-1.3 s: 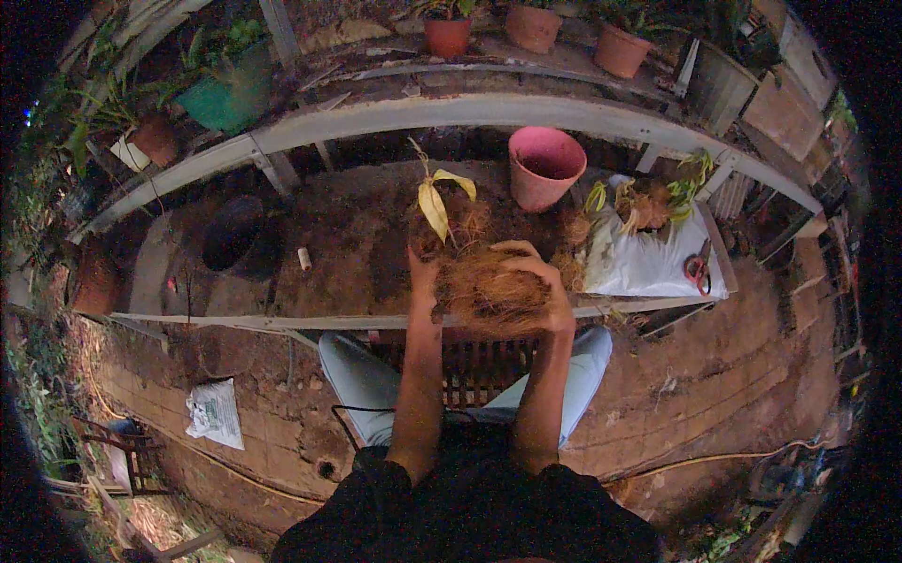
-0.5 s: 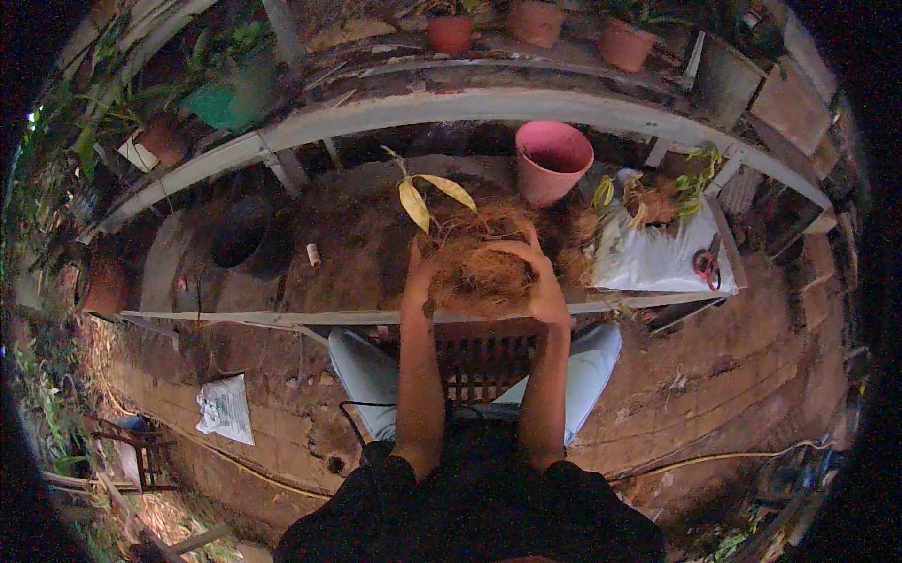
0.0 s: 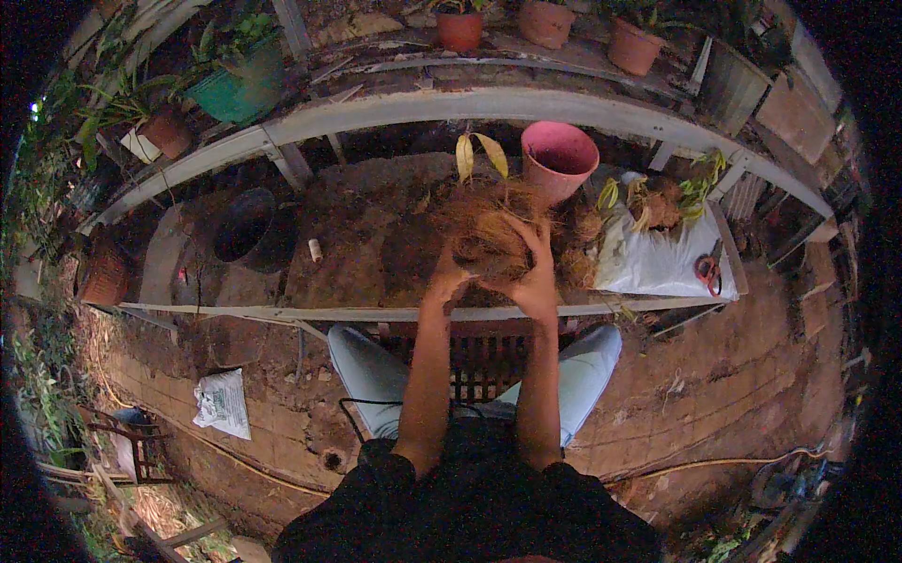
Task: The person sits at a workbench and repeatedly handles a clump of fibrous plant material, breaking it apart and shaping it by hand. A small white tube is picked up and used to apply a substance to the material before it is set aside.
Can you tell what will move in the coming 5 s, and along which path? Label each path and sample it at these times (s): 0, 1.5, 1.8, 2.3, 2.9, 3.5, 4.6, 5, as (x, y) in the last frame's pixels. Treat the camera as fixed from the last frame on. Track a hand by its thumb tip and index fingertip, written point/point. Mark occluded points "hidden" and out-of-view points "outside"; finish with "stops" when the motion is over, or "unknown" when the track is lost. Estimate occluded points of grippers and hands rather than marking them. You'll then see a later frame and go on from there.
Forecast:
seedling with coconut fiber root ball: (489, 242) (457, 236) (444, 226) (439, 232) (474, 232) (491, 229) (491, 257) (481, 254)
left hand: (493, 262)/(469, 220) (457, 248)/(430, 224) (442, 240)/(412, 219) (422, 232)/(407, 218) (450, 212)/(436, 188) (462, 238)/(461, 215) (466, 242)/(477, 230) (457, 244)/(478, 232)
right hand: (479, 280)/(507, 215) (490, 232)/(495, 217) (508, 225)/(510, 195) (438, 245)/(451, 200) (472, 257)/(493, 208) (476, 260)/(508, 206) (507, 231)/(512, 214) (475, 245)/(483, 231)

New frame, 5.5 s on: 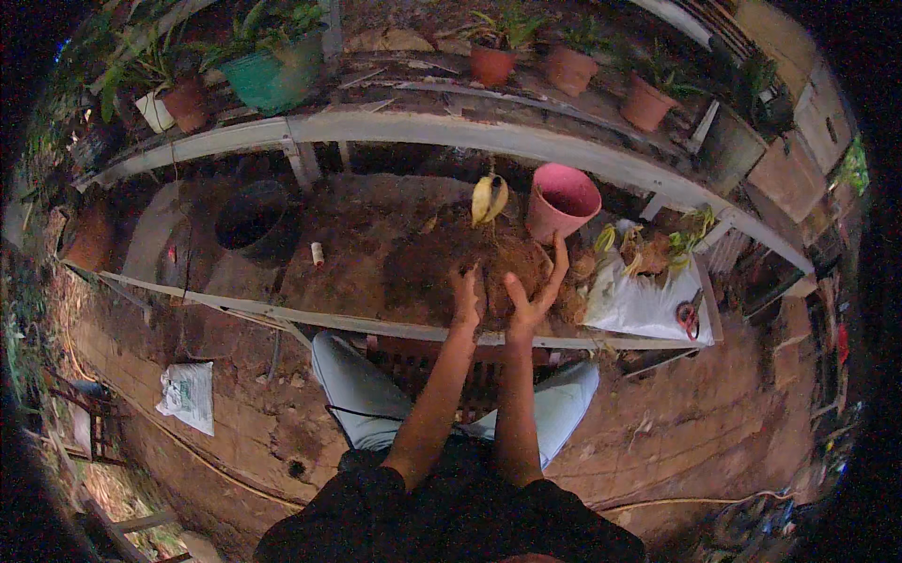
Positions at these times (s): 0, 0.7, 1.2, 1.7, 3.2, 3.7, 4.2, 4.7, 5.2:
seedling with coconut fiber root ball: (500, 267) (505, 268) (504, 281) (499, 271) (499, 286) (507, 281) (497, 287) (515, 281) (519, 283)
left hand: (474, 257)/(461, 249) (507, 268)/(498, 231) (485, 267)/(492, 254) (463, 265)/(487, 259) (473, 261)/(472, 255) (480, 267)/(494, 258) (481, 264)/(480, 254) (512, 264)/(505, 241) (520, 283)/(504, 259)
right hand: (513, 268)/(555, 239) (530, 270)/(530, 259) (534, 268)/(533, 256) (501, 263)/(523, 247) (506, 272)/(516, 265) (527, 268)/(532, 255) (494, 277)/(507, 270) (530, 276)/(537, 264) (543, 274)/(545, 268)

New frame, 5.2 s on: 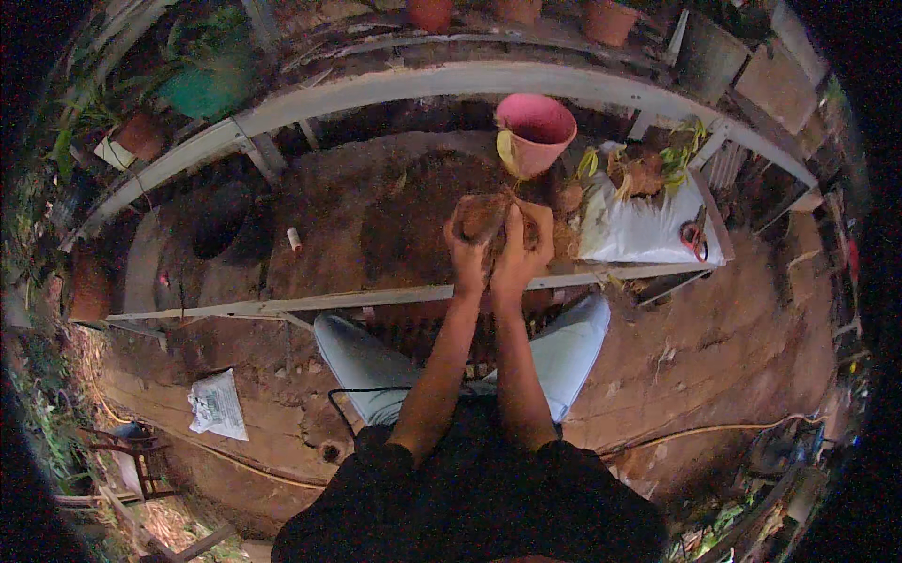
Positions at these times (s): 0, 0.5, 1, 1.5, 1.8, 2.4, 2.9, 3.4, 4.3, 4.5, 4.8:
seedling with coconut fiber root ball: (495, 225) (499, 228) (505, 224) (500, 232) (493, 223) (491, 224) (476, 223) (501, 223) (474, 232) stops
left hand: (497, 225)/(476, 203) (475, 219)/(462, 204) (467, 216)/(481, 199) (467, 213)/(472, 196) (458, 212)/(476, 203) (456, 211)/(473, 201) (450, 215)/(465, 204) (465, 208)/(487, 197) (444, 213)/(465, 207) (449, 213)/(466, 205) (454, 210)/(473, 200)
right hand: (517, 211)/(518, 204) (516, 204)/(521, 202) (524, 208)/(531, 194) (523, 214)/(520, 216) (528, 202)/(521, 191) (508, 210)/(510, 218) (475, 206)/(484, 195) (515, 205)/(520, 189) (481, 205)/(483, 190) (469, 219)/(477, 208) (487, 210)/(490, 197)

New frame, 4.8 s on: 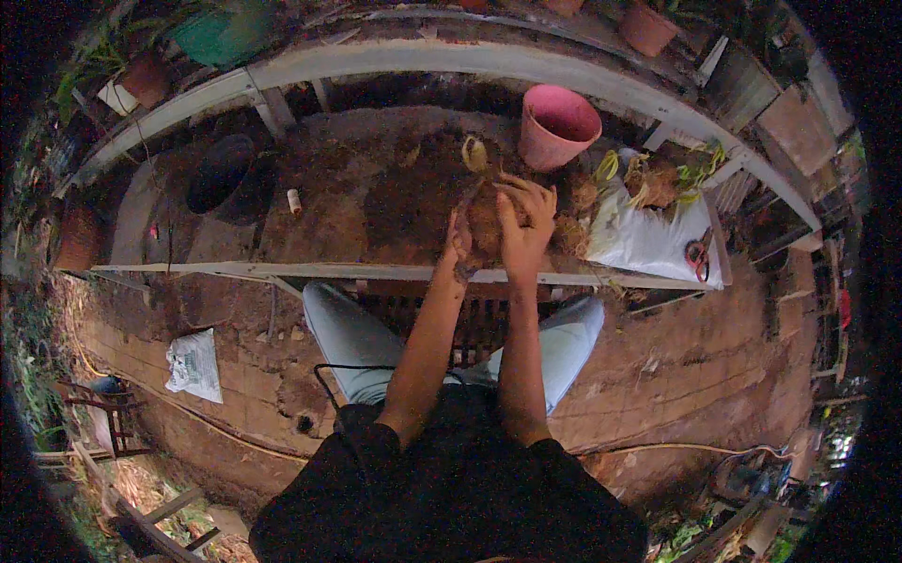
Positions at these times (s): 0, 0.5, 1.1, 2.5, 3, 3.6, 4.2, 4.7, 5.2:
seedling with coconut fiber root ball: (490, 220) (507, 220) (505, 221) (521, 221) (501, 218) (493, 214) (509, 225) (491, 207) (514, 216)
left hand: (466, 192)/(486, 184) (469, 187)/(490, 181) (473, 196)/(475, 175) (516, 245)/(489, 148) (489, 219)/(462, 182) (471, 191)/(483, 179) (473, 195)/(491, 190) (449, 188)/(474, 178) (483, 182)/(507, 180)
right hand: (504, 197)/(509, 184) (498, 201)/(509, 202) (530, 207)/(533, 182) (556, 203)/(550, 184) (525, 205)/(537, 178) (515, 201)/(522, 181) (523, 209)/(526, 209) (525, 191)/(523, 175) (536, 204)/(540, 211)

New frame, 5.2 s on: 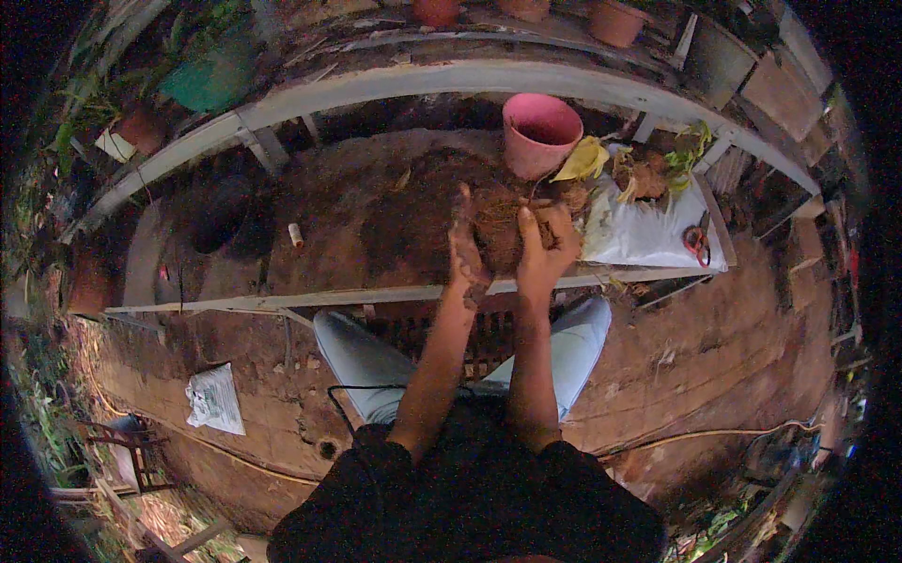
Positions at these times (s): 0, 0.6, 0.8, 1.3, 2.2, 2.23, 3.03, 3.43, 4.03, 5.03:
seedling with coconut fiber root ball: (503, 228) (474, 228) (479, 232) (462, 226) (495, 228) (495, 227) (500, 230) (505, 227) (478, 227) (494, 232)
left hand: (470, 198)/(494, 193) (440, 207)/(466, 196) (452, 211)/(468, 201) (435, 213)/(458, 202) (443, 207)/(466, 197) (441, 207)/(463, 196) (477, 205)/(465, 188) (476, 208)/(474, 195) (455, 211)/(472, 198) (461, 206)/(484, 198)
right hand: (521, 214)/(526, 220) (477, 214)/(486, 194) (477, 218)/(486, 207) (482, 211)/(487, 185) (524, 220)/(516, 187) (537, 219)/(520, 183) (522, 218)/(525, 199) (527, 217)/(526, 199) (490, 217)/(494, 194) (498, 221)/(499, 202)

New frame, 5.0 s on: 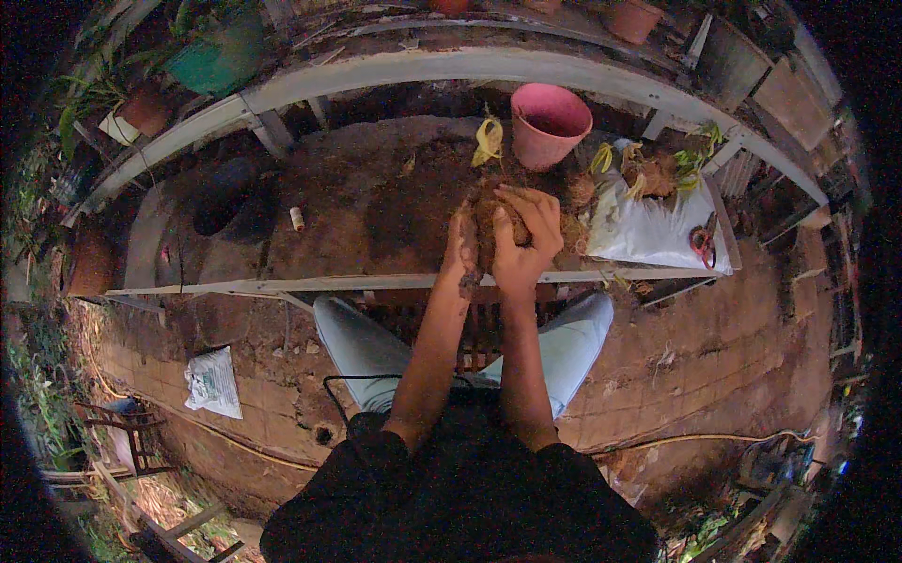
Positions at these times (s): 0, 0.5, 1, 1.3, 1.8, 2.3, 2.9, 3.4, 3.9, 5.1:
seedling with coconut fiber root ball: (498, 222) (477, 223) (482, 221) (470, 223) (479, 210) (499, 220) (508, 218) (491, 224) (499, 216) (493, 221)
left hand: (464, 195)/(488, 187) (456, 186)/(480, 182) (447, 182)/(477, 175) (448, 197)/(467, 186) (447, 188)/(470, 177) (462, 193)/(485, 183) (469, 200)/(496, 177) (466, 198)/(482, 190) (466, 182)/(493, 178) (474, 198)/(478, 187)
right hand: (502, 210)/(504, 191) (478, 205)/(484, 182) (497, 200)/(492, 193) (472, 205)/(477, 189) (484, 202)/(491, 182) (506, 202)/(513, 187) (529, 201)/(527, 199) (503, 200)/(496, 187) (526, 194)/(521, 181) (496, 198)/(502, 184)

